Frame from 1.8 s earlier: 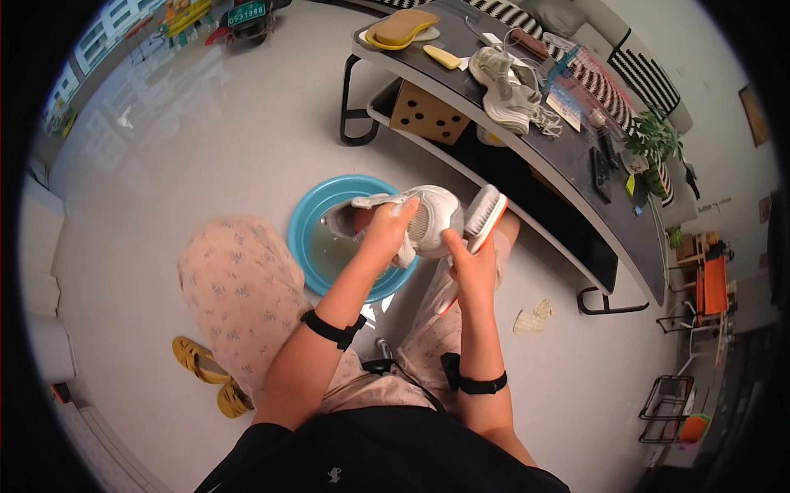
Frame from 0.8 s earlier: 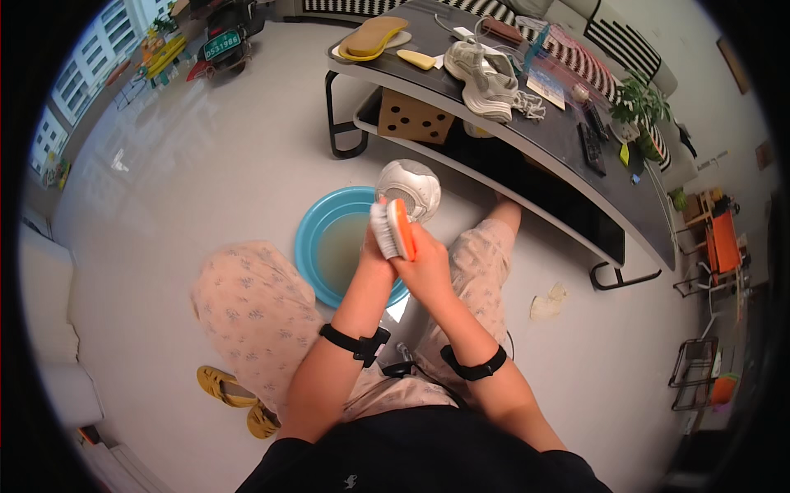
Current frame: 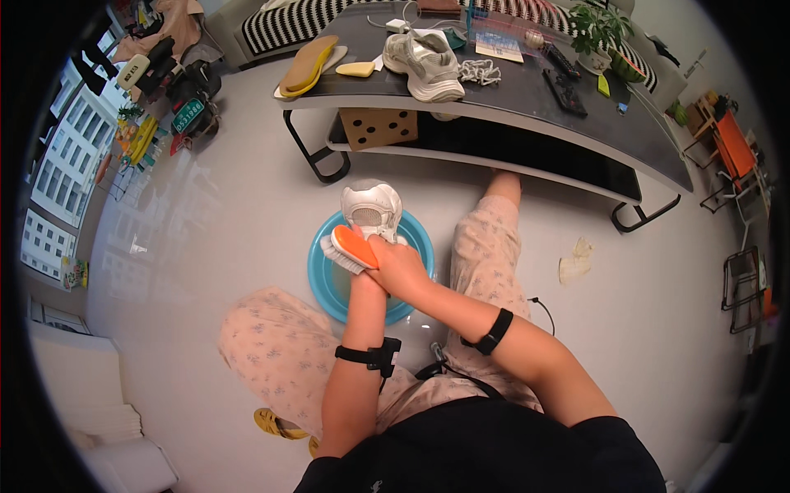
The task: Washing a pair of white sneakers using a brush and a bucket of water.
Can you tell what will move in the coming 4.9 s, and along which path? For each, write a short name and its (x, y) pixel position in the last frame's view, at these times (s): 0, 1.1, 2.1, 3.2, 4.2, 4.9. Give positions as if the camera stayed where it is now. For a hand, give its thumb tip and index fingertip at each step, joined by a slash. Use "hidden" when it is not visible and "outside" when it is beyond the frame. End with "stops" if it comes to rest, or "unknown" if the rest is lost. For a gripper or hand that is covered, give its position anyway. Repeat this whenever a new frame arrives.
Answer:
white and gray sneaker: (372, 211) (388, 209) (358, 218) (393, 215) (366, 234) (377, 237)
orange and white scrub brush: (354, 251) (369, 240) (376, 214) (369, 238) (450, 225) (474, 221)
left hand: (357, 231)/(370, 222) (372, 226)/(382, 219) (367, 222)/(382, 210) (365, 227)/(382, 220) (406, 224)/(408, 234) (424, 231)/(427, 236)
right hand: (367, 252)/(375, 235) (381, 236)/(384, 224) (383, 225)/(391, 206) (389, 246)/(388, 238) (437, 231)/(437, 226) (447, 225)/(449, 205)

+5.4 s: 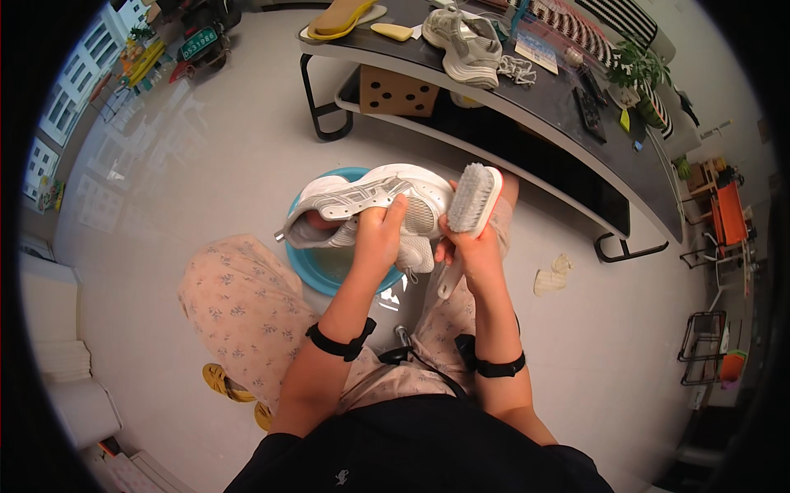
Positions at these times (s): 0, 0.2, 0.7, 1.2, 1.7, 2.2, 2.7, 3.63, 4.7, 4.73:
white and gray sneaker: (368, 201) (369, 200) (364, 199) (361, 198) (361, 194) (364, 195) (398, 210) (393, 214) (381, 206) (384, 206)
orange and white scrub brush: (469, 216) (471, 214) (462, 215) (464, 216) (462, 214) (461, 214) (489, 201) (487, 199) (475, 204) (479, 205)
left hand: (406, 195)/(413, 195) (412, 198)/(414, 192) (404, 193)/(410, 190) (419, 199)/(414, 189) (405, 197)/(410, 191) (420, 204)/(414, 187) (446, 234)/(440, 218) (434, 224)/(423, 229) (411, 204)/(419, 200) (411, 207)/(420, 203)
right hand: (442, 216)/(443, 222) (444, 215)/(445, 219) (439, 221)/(438, 220) (439, 221)/(440, 222) (438, 222)/(438, 229) (437, 220)/(440, 221) (464, 200)/(472, 199) (463, 201)/(465, 199) (448, 208)/(457, 203) (452, 206)/(460, 205)

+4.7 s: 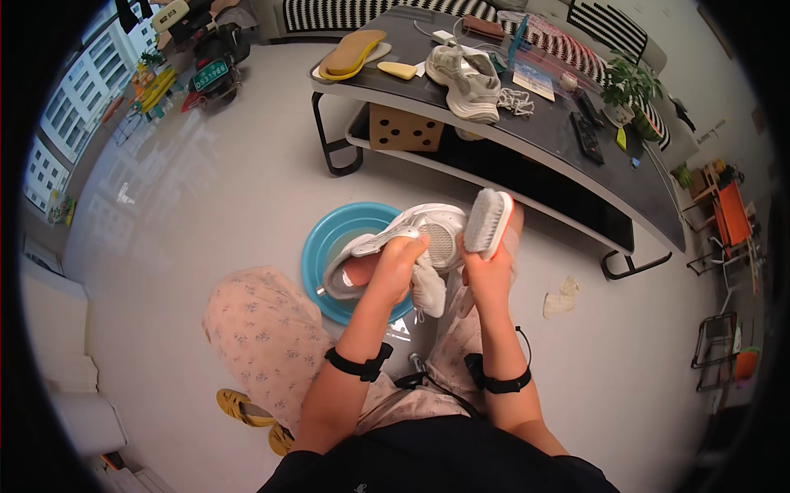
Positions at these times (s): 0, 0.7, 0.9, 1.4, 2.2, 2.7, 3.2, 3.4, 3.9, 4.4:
white and gray sneaker: (397, 239) (428, 233) (426, 234) (424, 234) (398, 228) (390, 228) (405, 230) (396, 226) (400, 218) (385, 229)
orange and white scrub brush: (485, 234) (511, 232) (506, 226) (501, 236) (469, 241) (474, 242) (469, 225) (449, 228) (422, 253) (430, 250)
left hand: (423, 239)/(431, 235) (436, 246)/(439, 242) (435, 245)/(443, 232) (442, 248)/(440, 243) (418, 226)/(420, 219) (431, 237)/(429, 225) (422, 238)/(430, 234) (406, 240)/(417, 228) (387, 243)/(397, 218) (411, 250)/(418, 225)
right hand: (460, 237)/(467, 235) (482, 228)/(497, 222) (476, 226)/(491, 221) (471, 234)/(491, 223) (441, 250)/(466, 241) (444, 250)/(467, 233) (450, 238)/(483, 190) (445, 238)/(455, 197) (430, 263)/(416, 230) (441, 261)/(431, 224)

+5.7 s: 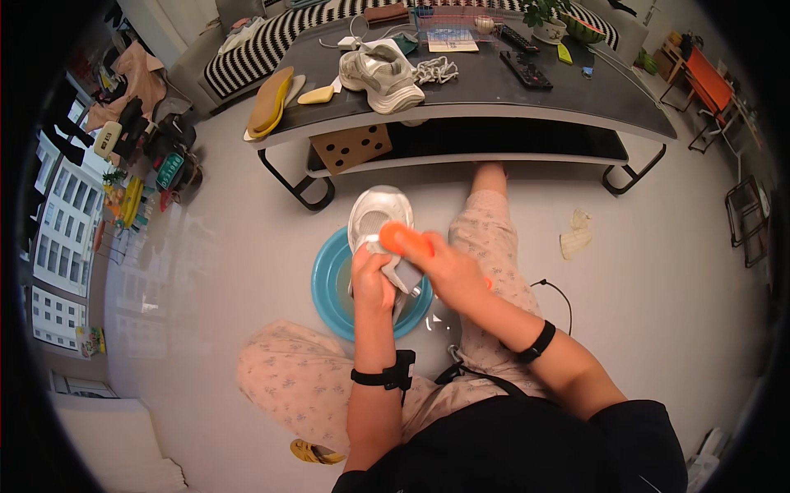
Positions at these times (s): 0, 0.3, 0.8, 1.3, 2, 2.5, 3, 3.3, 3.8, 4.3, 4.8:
white and gray sneaker: (379, 228) (394, 234) (398, 243) (382, 257) (402, 252) (379, 233) (354, 236) (351, 235) (322, 239) (328, 258) (351, 257)
orange and white scrub brush: (415, 245) (448, 194) (458, 207) (461, 211) (466, 213) (440, 241) (383, 221) (429, 208) (355, 264) (314, 285) (350, 215)
left hand: (386, 256)/(387, 230) (394, 242)/(391, 227) (403, 241)/(405, 235) (409, 239)/(413, 249) (384, 231)/(402, 228) (342, 237)/(384, 213) (341, 241)/(366, 213) (312, 246)/(342, 211) (317, 253)/(334, 231) (333, 263)/(341, 247) (353, 260)/(362, 250)
right hand: (434, 260)/(410, 234) (439, 207)/(453, 176) (431, 220)/(443, 209) (432, 224)/(446, 204) (439, 231)/(451, 216) (421, 261)/(432, 233) (379, 238)/(381, 225) (399, 211)/(400, 207) (349, 282)/(343, 260) (333, 284)/(337, 268) (359, 224)/(362, 213)

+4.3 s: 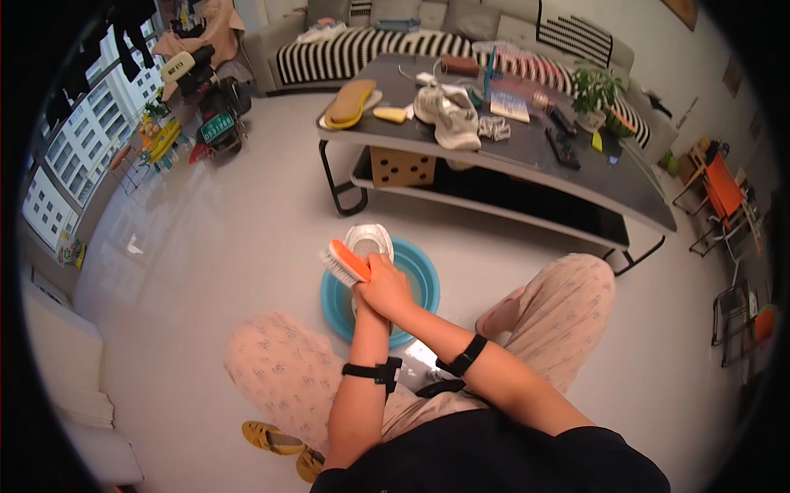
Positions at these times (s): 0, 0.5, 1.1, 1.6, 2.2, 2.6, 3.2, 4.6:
white and gray sneaker: (369, 246) (387, 254) (380, 267) (389, 255) (386, 260) (383, 265) (401, 265) (401, 265)
orange and white scrub brush: (348, 265) (401, 217) (415, 237) (419, 227) (426, 233) (408, 260) (426, 241) (427, 233)
left hand: (372, 252)/(382, 241) (387, 257)/(396, 252) (377, 251)/(381, 251) (366, 233)/(376, 233) (389, 247)/(392, 251) (396, 264)/(393, 255) (414, 282)/(410, 280) (412, 284)/(409, 281)
right hand: (366, 269)/(373, 257) (405, 227)/(411, 220) (408, 248)/(409, 241) (413, 235)/(415, 222) (415, 245)/(424, 220) (410, 261)/(408, 244) (420, 250)/(420, 224) (423, 245)/(422, 216)

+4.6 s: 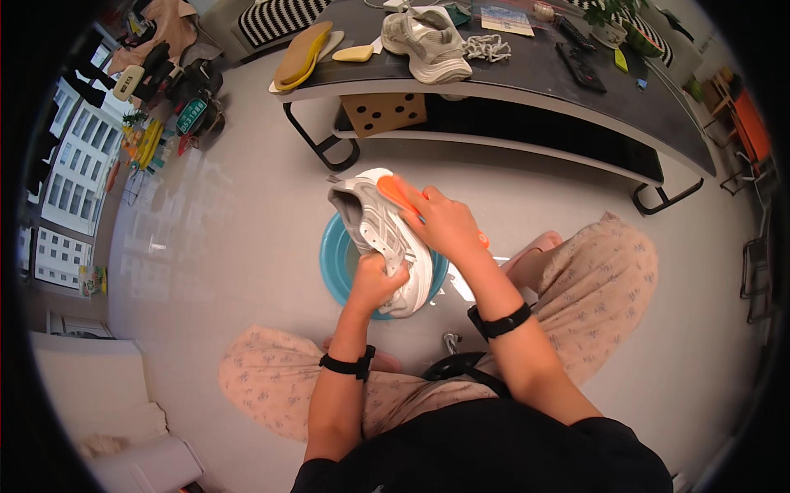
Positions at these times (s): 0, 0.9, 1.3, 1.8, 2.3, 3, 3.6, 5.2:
white and gray sneaker: (385, 240) (319, 225) (332, 221) (359, 223) (323, 230) (335, 229) (344, 233) (347, 211)
left hand: (401, 261)/(398, 257) (353, 231)/(351, 231) (347, 222)/(339, 208) (368, 226)/(371, 211) (374, 224)/(374, 221) (402, 236)/(395, 228) (414, 244)/(407, 231) (355, 218)/(351, 200)
right hand: (406, 215)/(398, 180) (394, 217)/(407, 172) (389, 230)/(398, 184) (416, 197)/(415, 157) (417, 216)/(395, 193) (420, 207)/(390, 194) (413, 213)/(378, 202) (383, 225)/(391, 195)

